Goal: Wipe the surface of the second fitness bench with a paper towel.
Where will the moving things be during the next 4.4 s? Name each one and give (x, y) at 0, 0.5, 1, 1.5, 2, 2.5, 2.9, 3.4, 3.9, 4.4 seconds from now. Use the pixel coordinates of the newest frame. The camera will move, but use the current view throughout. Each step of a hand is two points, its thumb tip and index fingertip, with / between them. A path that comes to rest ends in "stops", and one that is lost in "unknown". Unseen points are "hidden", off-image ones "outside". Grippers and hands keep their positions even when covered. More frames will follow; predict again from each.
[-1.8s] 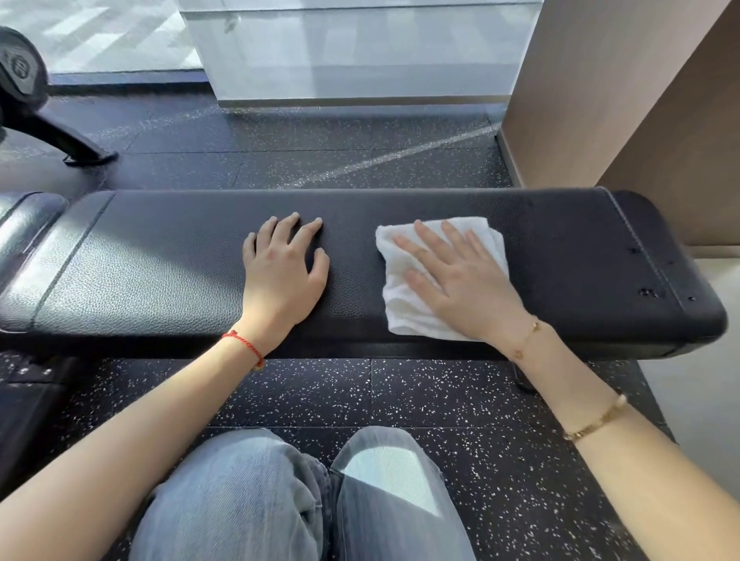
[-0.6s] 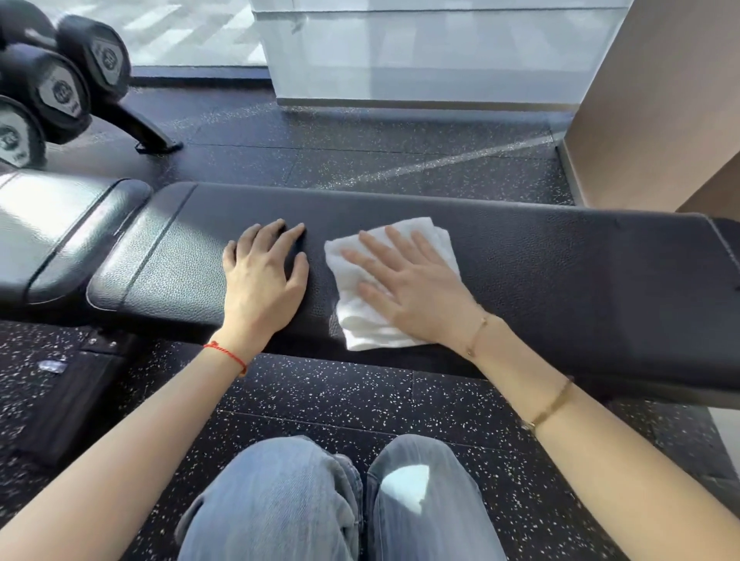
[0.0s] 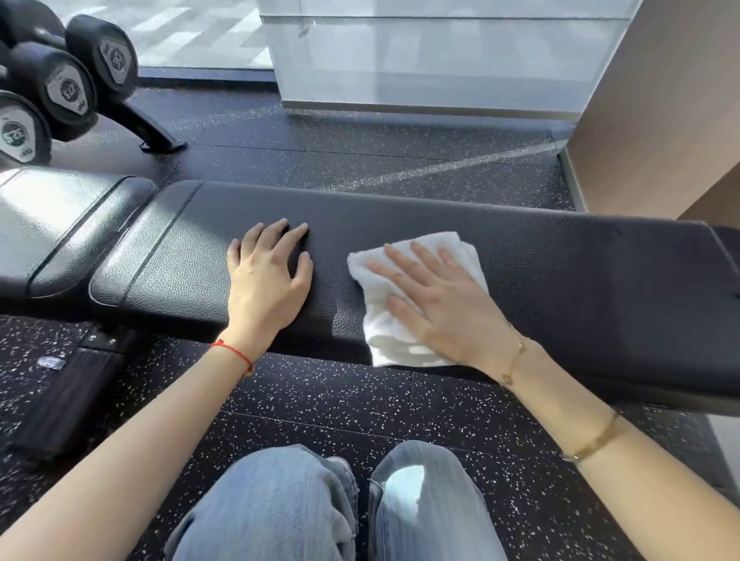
white paper towel: (419, 298) (407, 308) (406, 322) (400, 321) (474, 328) (540, 323) (553, 328) (695, 295) outside outside
left hand: (304, 253)/(301, 226) (303, 253)/(301, 225) (303, 253)/(302, 225) (303, 253)/(301, 224) (305, 253)/(303, 227) (322, 254)/(316, 221) (473, 248)/(475, 208) (577, 279)/(560, 242) stops
right hand: (391, 295)/(372, 256) (370, 315)/(360, 264) (388, 367)/(364, 302) (371, 361)/(359, 293) (429, 347)/(429, 287) (506, 305)/(504, 263) (525, 307)/(518, 266) (666, 270)/(658, 234) (725, 304)/(700, 263) outside/(718, 316)

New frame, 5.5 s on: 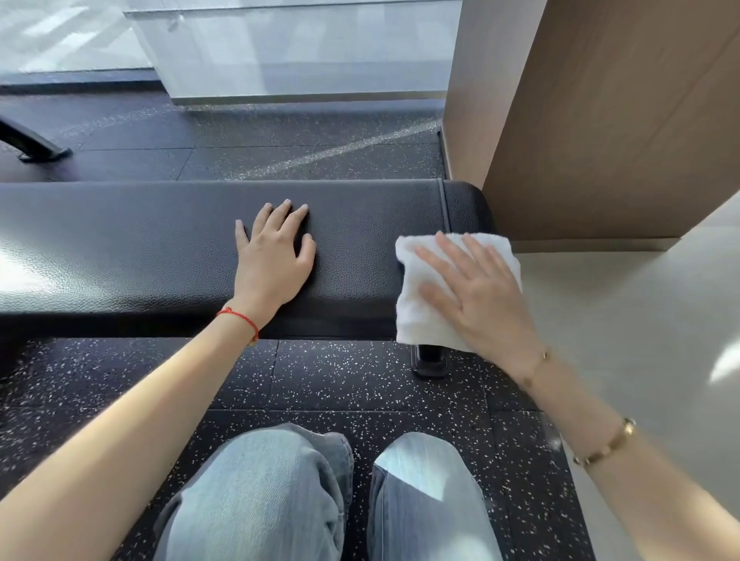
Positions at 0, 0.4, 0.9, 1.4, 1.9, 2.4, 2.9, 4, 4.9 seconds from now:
white paper towel: (457, 289) (422, 268) (386, 235) (397, 206) (434, 243) (405, 296) (436, 232) (431, 214) (410, 301)
right hand: (425, 285)/(422, 248) (385, 257)/(381, 218) (351, 225)/(343, 194) (367, 190)/(362, 170) (400, 239)/(388, 206) (369, 333)/(359, 275) (404, 217)/(403, 187) (404, 201)/(397, 174) (385, 340)/(373, 280)

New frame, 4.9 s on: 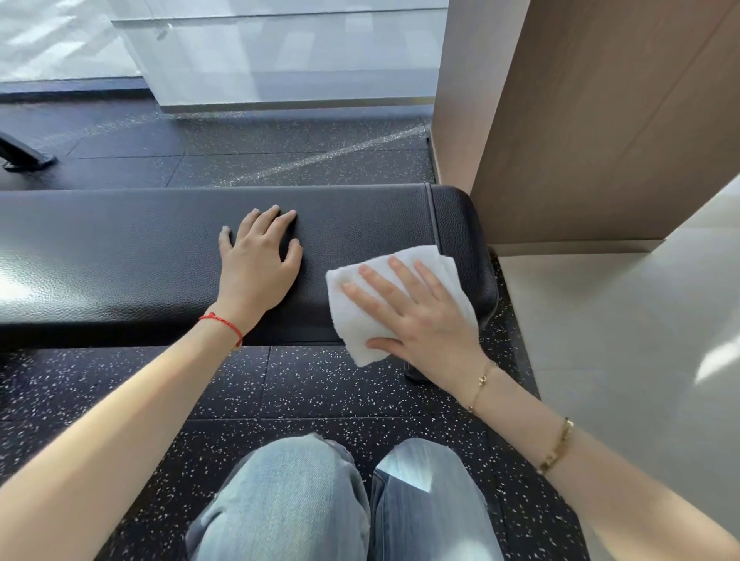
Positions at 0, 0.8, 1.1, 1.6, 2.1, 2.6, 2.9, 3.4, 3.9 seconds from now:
white paper towel: (399, 303) (407, 283) (365, 241) (301, 222) (237, 224) (200, 302) (164, 302) (193, 303) (358, 268)
left hand: (293, 240)/(290, 211) (293, 238)/(289, 212) (283, 237)/(284, 214) (156, 228)/(158, 199) (93, 236)/(96, 210) (91, 236)/(93, 210) (87, 237)/(90, 209) (90, 237)/(95, 212) (166, 238)/(171, 210)
right hand: (375, 343)/(361, 283) (369, 274)/(366, 236) (328, 229)/(330, 196) (262, 207)/(272, 178) (200, 214)/(203, 183) (176, 334)/(161, 279) (155, 343)/(106, 279) (153, 330)/(160, 274) (328, 238)/(350, 212)

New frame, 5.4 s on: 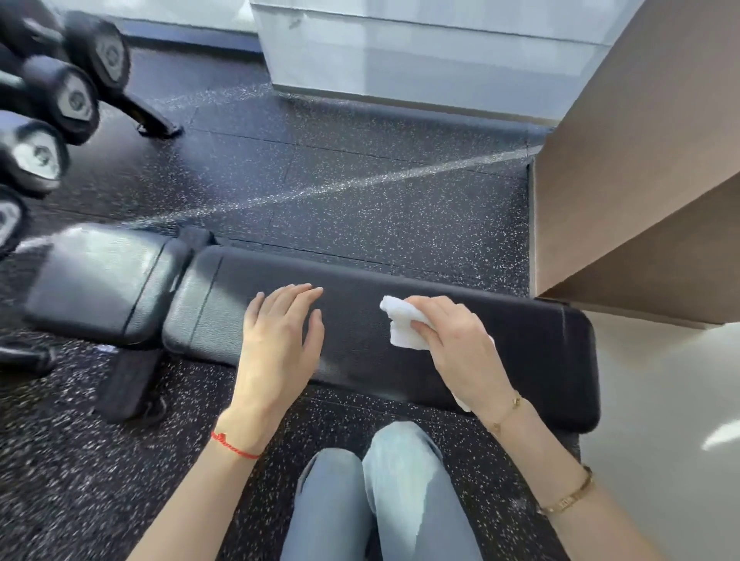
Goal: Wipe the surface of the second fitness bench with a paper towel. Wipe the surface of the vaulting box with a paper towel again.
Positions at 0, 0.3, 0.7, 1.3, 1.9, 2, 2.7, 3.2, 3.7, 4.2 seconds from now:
white paper towel: (425, 338) (444, 276) hidden hidden hidden hidden hidden hidden hidden hidden
left hand: (311, 316)/(316, 294) (87, 292)/(108, 229) unknown
right hand: (418, 324)/(406, 305) (413, 240)/(383, 200) unknown

